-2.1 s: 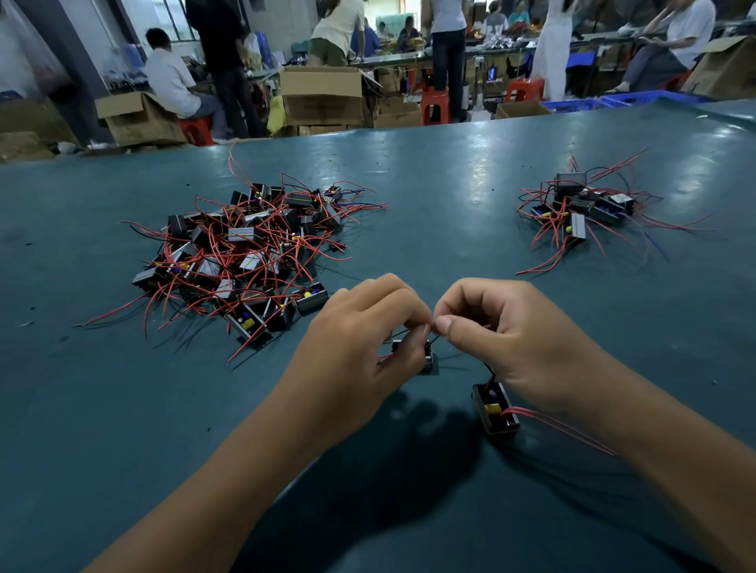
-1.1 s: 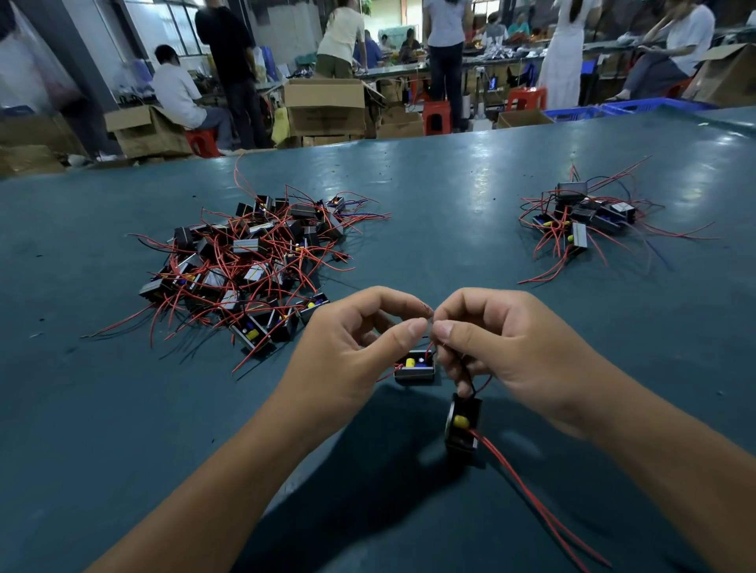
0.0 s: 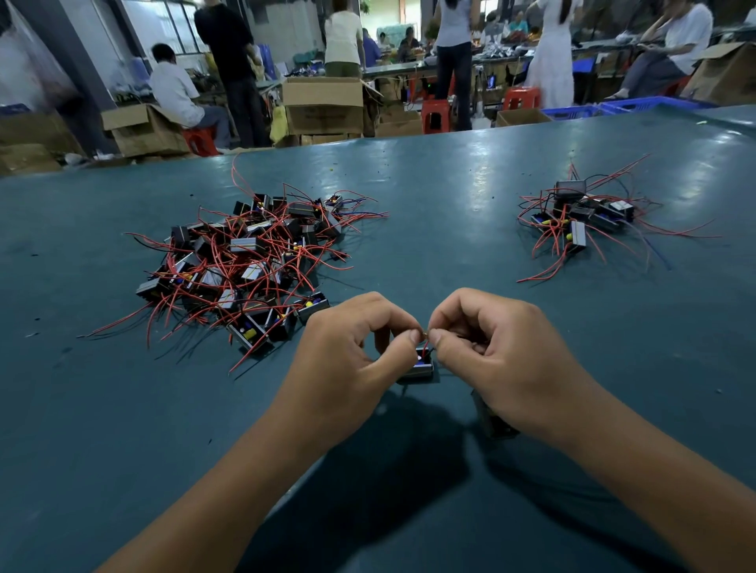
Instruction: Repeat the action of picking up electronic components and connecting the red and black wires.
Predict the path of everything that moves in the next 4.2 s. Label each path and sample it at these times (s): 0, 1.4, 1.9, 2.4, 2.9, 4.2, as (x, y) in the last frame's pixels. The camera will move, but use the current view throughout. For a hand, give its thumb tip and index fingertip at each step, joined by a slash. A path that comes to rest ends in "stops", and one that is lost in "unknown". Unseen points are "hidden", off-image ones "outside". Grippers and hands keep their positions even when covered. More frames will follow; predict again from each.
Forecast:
black component with red and black wires: (496, 419) (495, 424) (507, 435) (505, 442) (526, 469) (475, 407)
loose black wire: hidden (416, 337) (399, 341) (377, 408) hidden (384, 401)
left hand: (412, 333)/(420, 342) (407, 338)/(420, 353) (415, 330)/(413, 326) (412, 336)/(407, 341) (412, 336)/(407, 345) (423, 335)/(429, 337)
right hand: (431, 337)/(434, 346) (428, 343)/(438, 352) (428, 343)/(435, 355) (424, 351)/(429, 362) (430, 354)/(467, 345) (441, 311)/(439, 327)

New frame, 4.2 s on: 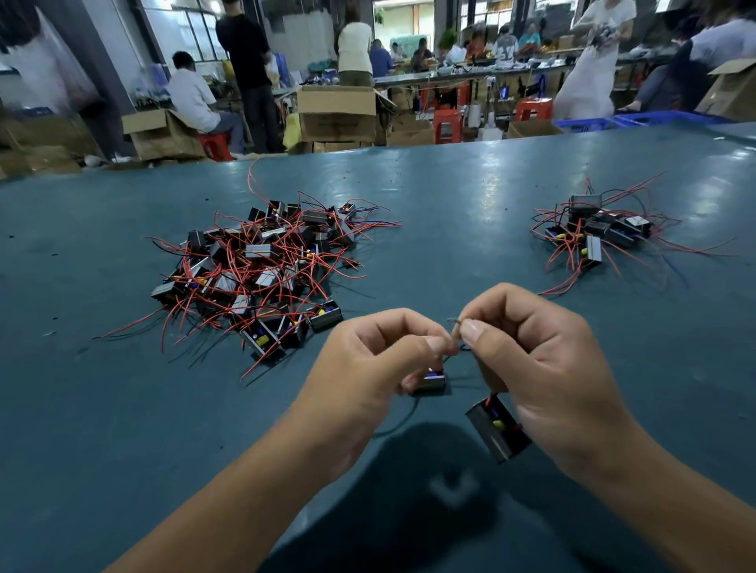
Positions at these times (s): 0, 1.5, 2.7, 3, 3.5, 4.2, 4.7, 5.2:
black component with red and black wires: (499, 428) (512, 443) (476, 384) (474, 380) (485, 378) (500, 367) (502, 407) (489, 414)
loose black wire: (405, 418) (412, 408) hidden hidden hidden (427, 418) stops
left hand: (446, 352)/(452, 354) (446, 341)/(445, 341) (429, 369)/(400, 392) (436, 361)/(404, 380) (428, 371)/(393, 394) (348, 350)/(348, 389) (421, 410)/(402, 430) (424, 419)/(413, 416)
right hand: (464, 327)/(462, 344) (457, 346)/(461, 366) (435, 375)/(447, 391) (438, 373)/(447, 390) (446, 373)/(456, 388) (455, 359)/(456, 375) (458, 347)/(439, 353) (464, 339)/(462, 339)

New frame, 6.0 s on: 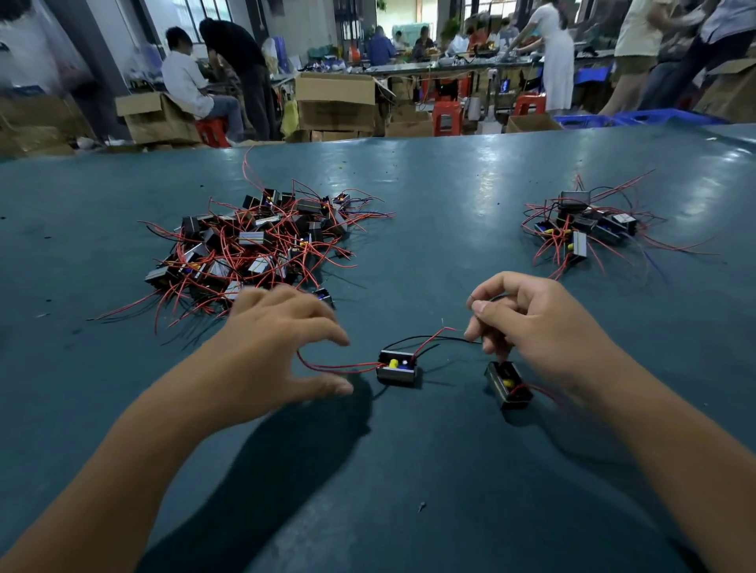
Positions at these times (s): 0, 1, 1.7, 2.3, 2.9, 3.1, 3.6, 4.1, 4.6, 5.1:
black component with red and black wires: (397, 367) (414, 369) (418, 370) (412, 371) (412, 370) (412, 370) (411, 373) (408, 369) (410, 364) (410, 373)
black component with red and black wires: (508, 385) (490, 398) (483, 396) (476, 397) (475, 399) (478, 408) hidden hidden hidden hidden
left hand: (363, 383)/(355, 348) (438, 347)/(426, 353) (439, 346)/(424, 354) (429, 330)/(420, 337) (429, 329)/(420, 344) (424, 330)/(416, 349) (416, 339)/(415, 363) (423, 343)/(416, 336) (418, 337)/(416, 355) (420, 345)/(418, 334)
right hand: (477, 304)/(473, 309) (442, 329)/(438, 335) (429, 330)/(434, 336) (428, 339)/(433, 347) (426, 343)/(429, 350) (424, 346)/(427, 351) (427, 352)/(427, 355) (430, 348)/(430, 352) (427, 347)/(428, 348) (429, 348)/(432, 354)

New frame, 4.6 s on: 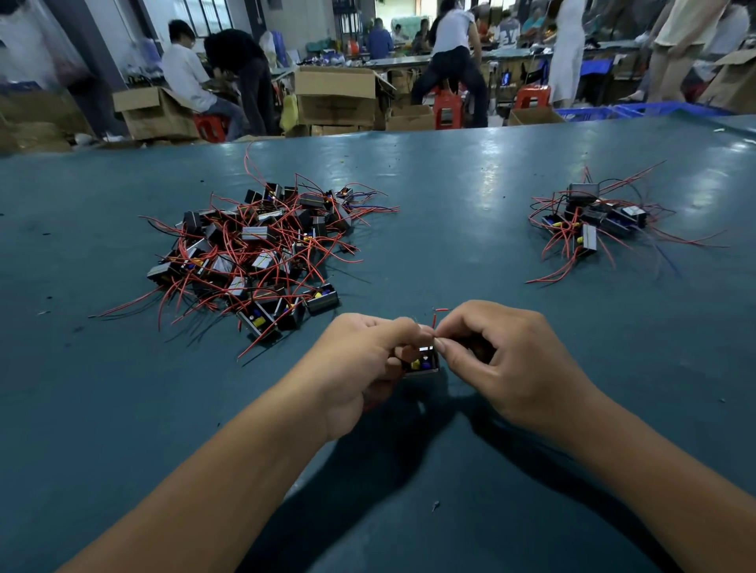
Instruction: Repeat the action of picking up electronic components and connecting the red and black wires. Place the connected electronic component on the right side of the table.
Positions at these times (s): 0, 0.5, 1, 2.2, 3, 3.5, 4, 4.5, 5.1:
black component with red and black wires: (421, 360) (421, 370) (419, 383) (428, 371) (407, 361) (436, 332) (503, 310) (537, 261) (575, 208)
black component with red and black wires: hidden hidden hidden (491, 388) (489, 359) (465, 332) (517, 301) (639, 212) (639, 212)
black component with red and black wires: (321, 299) (321, 299) (321, 299) (321, 299) (321, 299) (321, 299) (321, 299) (321, 299) (351, 282)
loose black wire: hidden hidden hidden hidden hidden (449, 471) (465, 332) (422, 330) (422, 330)
left hand: (428, 333)/(427, 351) (432, 341)/(429, 330) (431, 338)/(423, 334) (441, 343)/(441, 344) (418, 362)/(400, 354) (438, 332)/(425, 335) (431, 335)/(427, 341) (408, 329)/(381, 347) (320, 307)/(301, 319)
right hand: (438, 343)/(439, 344) (440, 344)/(443, 350) (439, 348)/(439, 352) (441, 328)/(446, 335) (454, 360)/(491, 326) (445, 310)/(454, 311) (482, 295)/(507, 298) (463, 180)/(474, 160) (350, 294)/(363, 279)

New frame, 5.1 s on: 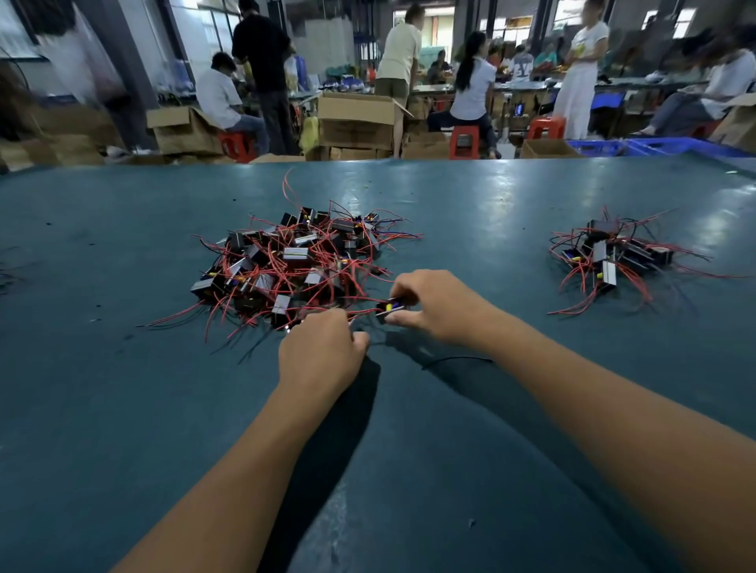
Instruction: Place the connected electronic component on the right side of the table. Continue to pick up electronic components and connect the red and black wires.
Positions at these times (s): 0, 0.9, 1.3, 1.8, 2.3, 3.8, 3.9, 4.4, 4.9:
black component with red and black wires: (391, 308) (422, 313) (448, 298) (472, 291) (553, 347) (493, 391) (494, 391) (493, 391) (491, 407)
black component with red and black wires: hidden hidden (404, 313) (383, 321) (368, 315) (372, 363) (368, 386) (362, 389) (362, 389)
left hand: (356, 328)/(338, 339) (382, 328)/(361, 320) (321, 316)/(296, 312) (424, 322)/(400, 287) (378, 302)/(384, 300) (395, 384)/(395, 351) (408, 368)/(401, 340) (472, 382)/(471, 345) (474, 400)/(473, 394)
right hand: (384, 318)/(396, 303) (402, 322)/(411, 310) (408, 263)/(415, 278) (407, 257)/(405, 265) (484, 298)/(481, 311) (503, 400)/(486, 375) (483, 403)/(479, 371) (487, 408)/(487, 378) (492, 386)/(493, 388)

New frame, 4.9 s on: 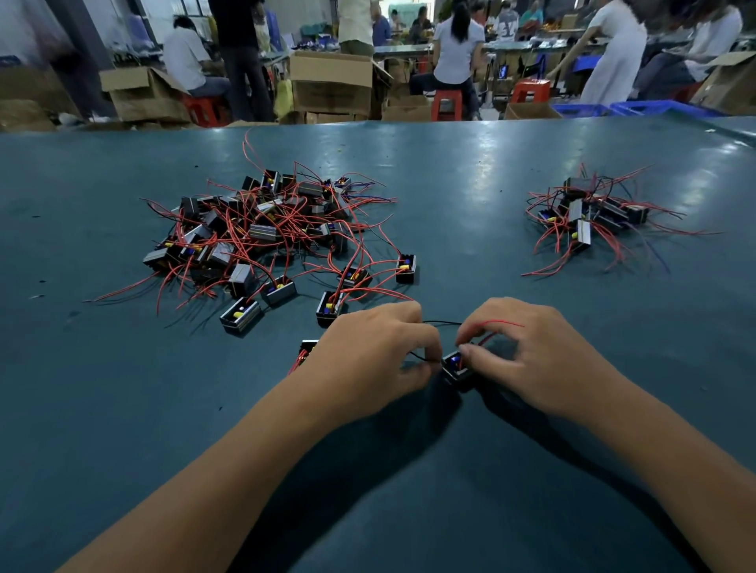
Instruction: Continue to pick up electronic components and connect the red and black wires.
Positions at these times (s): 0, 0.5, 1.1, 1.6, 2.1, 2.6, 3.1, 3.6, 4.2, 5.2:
black component with red and black wires: (458, 370) (466, 368) (463, 371) (468, 363) (479, 347) (471, 351) hidden hidden (493, 349) (472, 340)
black component with red and black wires: (307, 352) (307, 352) (307, 352) (307, 352) (313, 364) (325, 372) (331, 374) (344, 375) (358, 377) (348, 373)
left hand: (441, 364)/(440, 358) (431, 342)/(422, 343) (405, 346)/(412, 334) (383, 299)/(377, 297) (357, 355)/(358, 353) (354, 337)/(355, 339) (362, 330)/(361, 339) (405, 319)/(407, 320) (423, 343)/(416, 354) (402, 317)/(397, 335)
right hand: (461, 349)/(461, 351) (484, 367)/(481, 360) (476, 385)/(470, 377) (484, 375)/(482, 371) (494, 359)/(489, 352) (479, 306)/(464, 306) (397, 385)/(392, 367) (417, 371)/(419, 362) (445, 348)/(447, 341) (477, 353)/(473, 349)

